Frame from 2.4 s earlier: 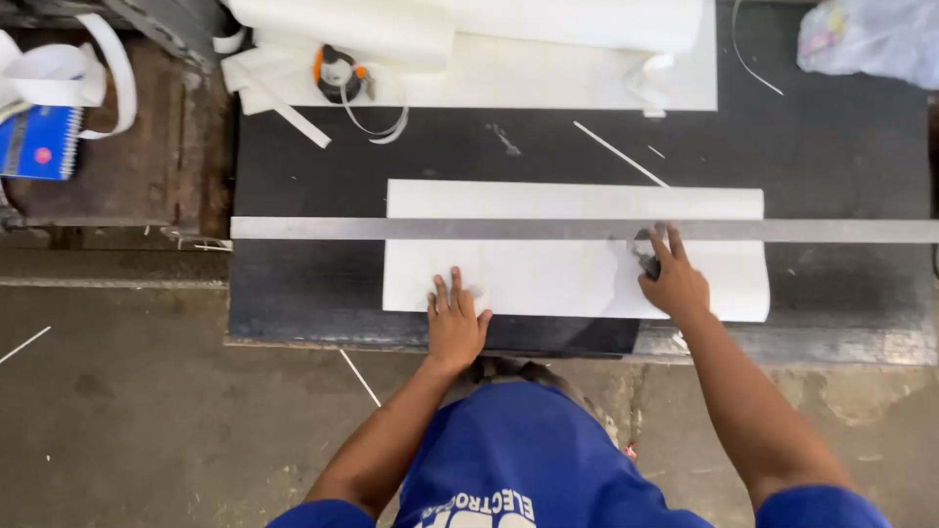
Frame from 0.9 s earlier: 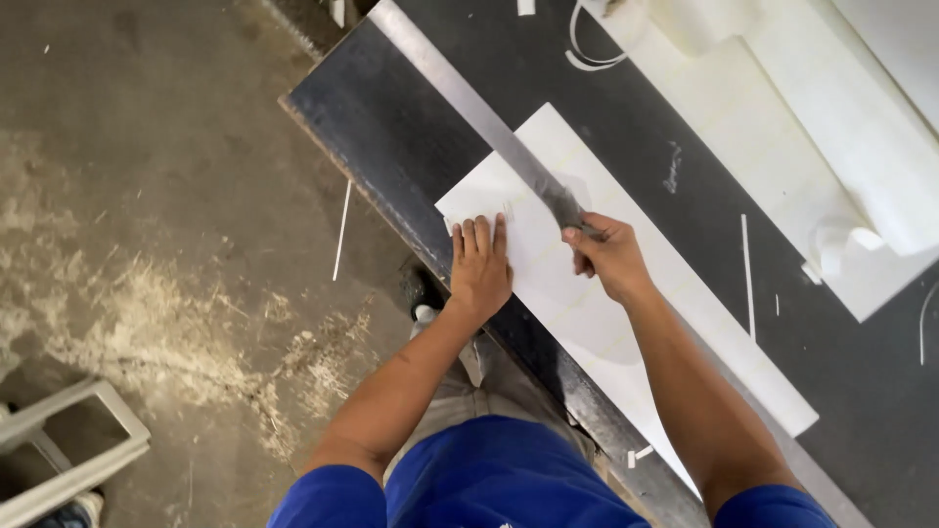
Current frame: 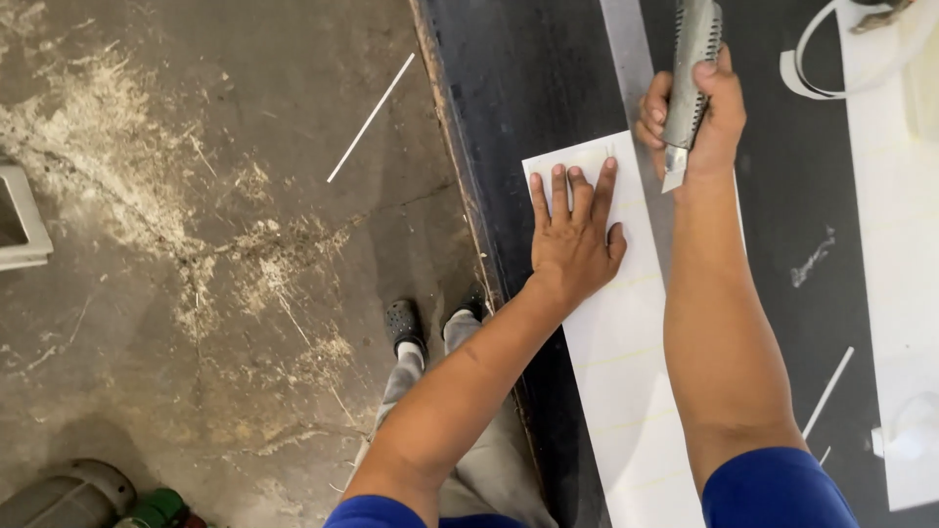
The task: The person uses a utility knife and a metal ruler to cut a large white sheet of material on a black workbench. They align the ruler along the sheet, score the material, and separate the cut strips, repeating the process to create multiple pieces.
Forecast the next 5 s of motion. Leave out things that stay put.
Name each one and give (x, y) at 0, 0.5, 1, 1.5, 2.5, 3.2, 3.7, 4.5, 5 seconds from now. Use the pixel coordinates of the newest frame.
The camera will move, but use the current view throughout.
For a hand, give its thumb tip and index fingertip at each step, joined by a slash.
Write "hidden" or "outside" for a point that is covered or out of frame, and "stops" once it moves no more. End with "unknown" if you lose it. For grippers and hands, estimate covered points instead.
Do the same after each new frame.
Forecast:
silver utility knife: (690, 85) (655, 88) (655, 85) (658, 85) (648, 74) (605, 60) (602, 61) (606, 49) (596, 63)
right hand: (697, 67)/(690, 61) (674, 58)/(665, 52) (676, 60)/(667, 55) (679, 62)/(668, 56) (658, 20)/(658, 21) (605, 5)/(589, 33) (602, 9)/(589, 40) (614, 3)/(596, 51) (596, 12)/(579, 40)

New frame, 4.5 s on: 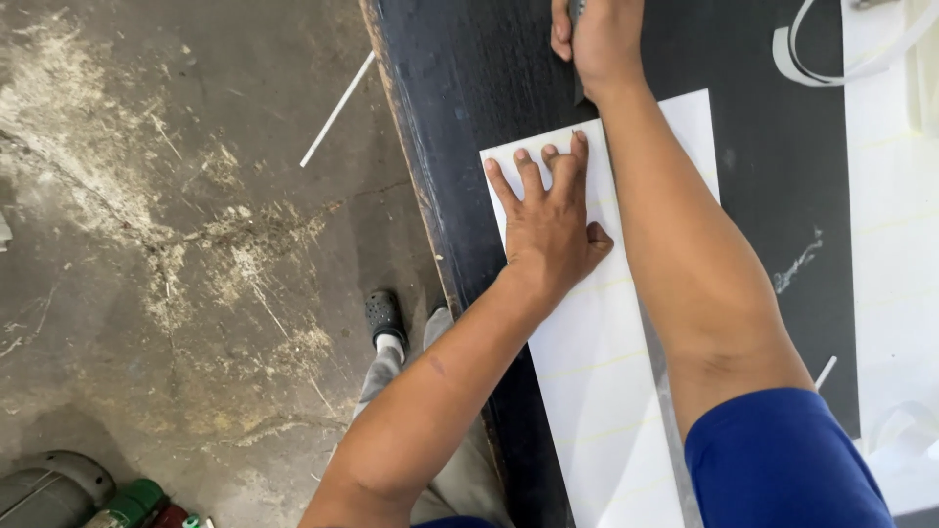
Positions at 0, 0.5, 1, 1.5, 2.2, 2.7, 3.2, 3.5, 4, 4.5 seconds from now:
silver utility knife: (577, 22) (563, 37) (559, 39) (571, 13) (470, 22) (452, 18) (453, 23) (455, 27) (598, 204) (740, 381)
small curled white strip: (537, 150) (536, 151) (535, 152) (533, 153) (513, 159) (513, 162) (514, 163) (513, 164) hidden hidden
left hand: (593, 229)/(577, 135) (592, 229)/(576, 137) (591, 228)/(576, 138) (589, 228)/(574, 140) (602, 226)/(583, 164) (606, 229)/(596, 153) (602, 230)/(594, 148) (602, 228)/(597, 150) (597, 227)/(585, 163) (547, 233)/(553, 194)
right hand: outside/(566, 24) outside/(544, 10) outside/(538, 17) outside/(539, 5) outside outside outside/(429, 10) (427, 1)/(432, 10) outside/(485, 18) (738, 356)/(726, 339)

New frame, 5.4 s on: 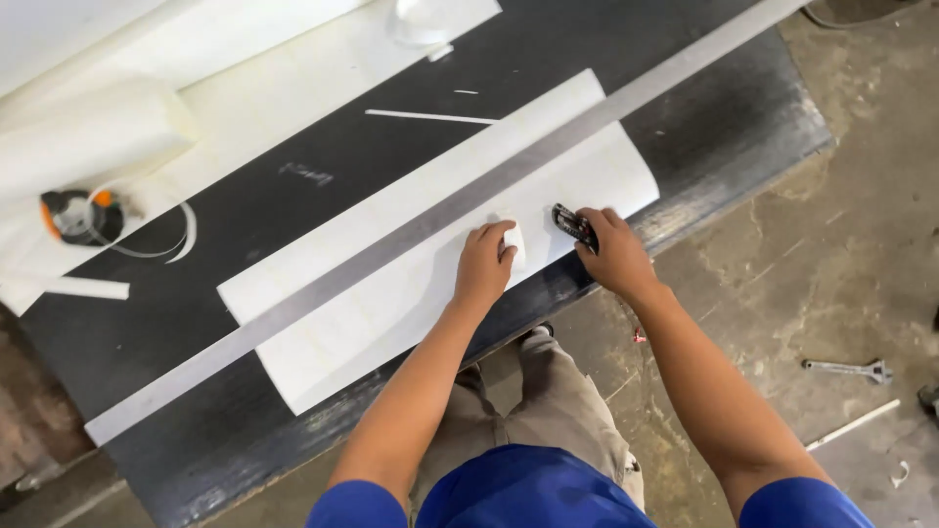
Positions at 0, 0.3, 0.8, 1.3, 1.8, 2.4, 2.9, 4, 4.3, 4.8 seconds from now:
silver utility knife: (577, 227) (653, 186) (707, 119) stops
small curled white strip: (512, 239) (576, 197) (623, 171) (631, 171) (632, 173) stops
left hand: (511, 247)/(511, 228) (583, 216)/(579, 189) (637, 181)/(634, 162) (647, 190)/(637, 168) (646, 196)/(637, 168) (644, 198)/(638, 170) stops
right hand: (580, 247)/(581, 215) (653, 208)/(655, 175) (697, 156)/(685, 144) (673, 203)/(663, 201) (679, 198)/(664, 197) (678, 200)/(664, 199) (676, 201)/(665, 200) (679, 194)/(667, 193) (676, 201)/(666, 199) (674, 202)/(665, 202)

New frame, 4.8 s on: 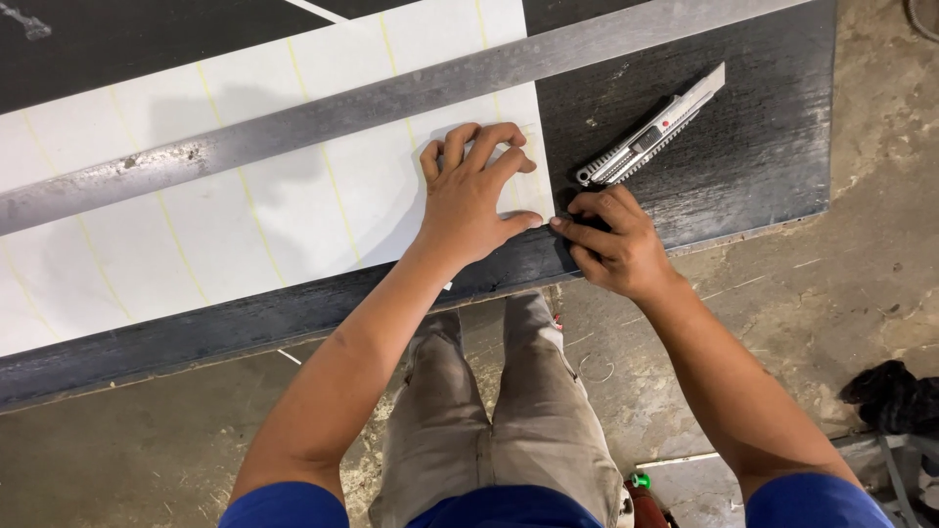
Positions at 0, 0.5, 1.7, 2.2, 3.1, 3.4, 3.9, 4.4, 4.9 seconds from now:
silver utility knife: (653, 129) (653, 129) (653, 129) (652, 132) (654, 197) (655, 196) (654, 202) (651, 204) (663, 158)
right hand: (570, 233)/(557, 229) (571, 236)/(558, 227) (585, 227)/(565, 222) (644, 124)/(704, 113) (632, 199)/(605, 196) (634, 202)/(604, 193) (635, 211)/(598, 197) (655, 215)/(604, 202) (652, 170)/(636, 144)

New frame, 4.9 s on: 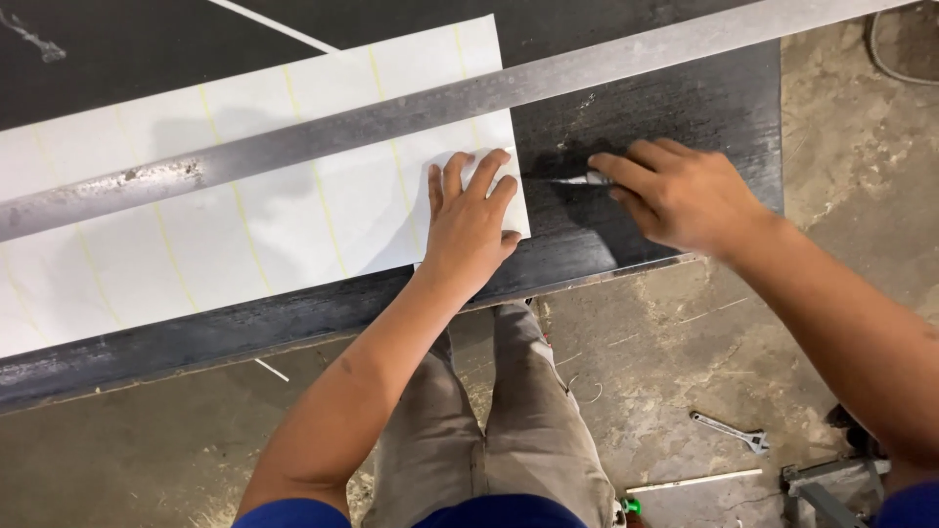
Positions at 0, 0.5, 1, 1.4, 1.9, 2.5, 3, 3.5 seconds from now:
silver utility knife: (624, 180) (600, 135) (601, 135) (600, 136) (600, 136) (599, 121) stops
right hand: (615, 191)/(600, 167) (571, 142)/(568, 125) (571, 142)/(569, 123) (573, 140)/(571, 123) (593, 136)/(572, 127) (572, 134)/(564, 118) (571, 136)/(561, 120) (586, 133)/(564, 116)

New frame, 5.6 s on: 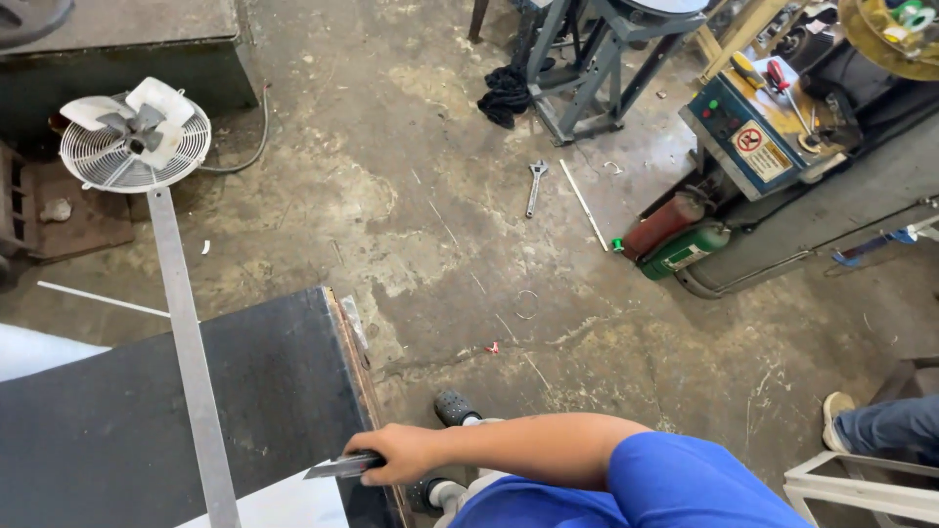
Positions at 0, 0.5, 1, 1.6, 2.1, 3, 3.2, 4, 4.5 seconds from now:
silver utility knife: (349, 465) (288, 494) (266, 527) (294, 523) (272, 414) (252, 400) hidden hidden hidden
long metal ruler: (217, 491) (217, 491) outside outside outside outside outside outside outside
right hand: (366, 478)/(346, 456) (286, 513)/(277, 494) (290, 519)/(252, 519) (311, 514)/(286, 516) (298, 423)/(263, 413) (290, 463)/(270, 442) (286, 470)/(268, 451) (281, 473)/(266, 463) (287, 470)/(271, 462)

